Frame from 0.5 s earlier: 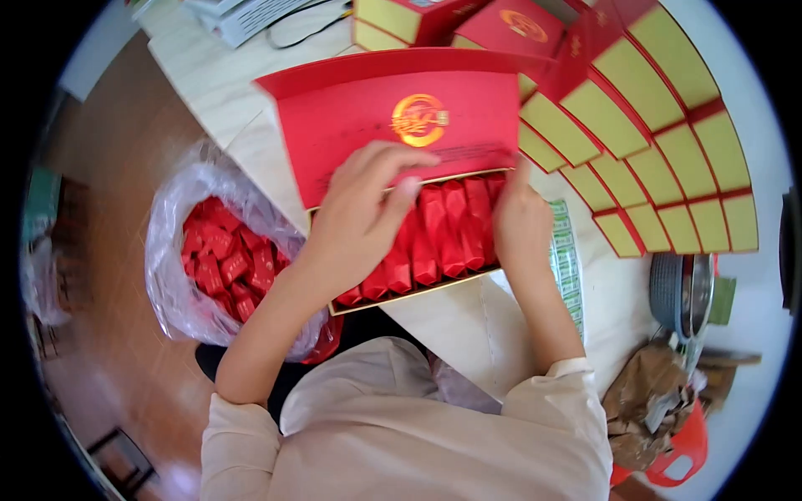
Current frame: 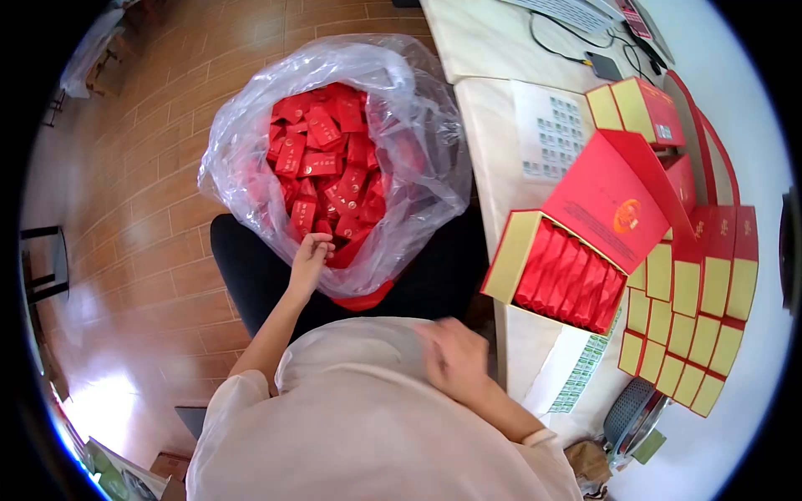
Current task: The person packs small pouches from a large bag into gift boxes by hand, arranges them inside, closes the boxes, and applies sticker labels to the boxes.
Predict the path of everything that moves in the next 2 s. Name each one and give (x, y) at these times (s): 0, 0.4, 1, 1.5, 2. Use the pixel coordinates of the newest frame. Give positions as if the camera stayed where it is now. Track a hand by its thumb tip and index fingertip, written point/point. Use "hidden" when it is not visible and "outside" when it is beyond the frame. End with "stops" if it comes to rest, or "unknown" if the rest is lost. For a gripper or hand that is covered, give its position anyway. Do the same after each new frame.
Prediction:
small red pouch: hidden hidden (334, 225) (318, 221) (308, 231)
small red pouch: hidden hidden (377, 200) (341, 226) (325, 195)
left hand: (325, 242)/(331, 237) (317, 236)/(322, 233) (327, 229)/(333, 229) (326, 228)/(313, 200) (280, 204)/(313, 193)
right hand: (434, 329)/(427, 318) (353, 209)/(357, 182) (375, 212)/(385, 181) (321, 222)/(337, 203) (332, 209)/(344, 183)

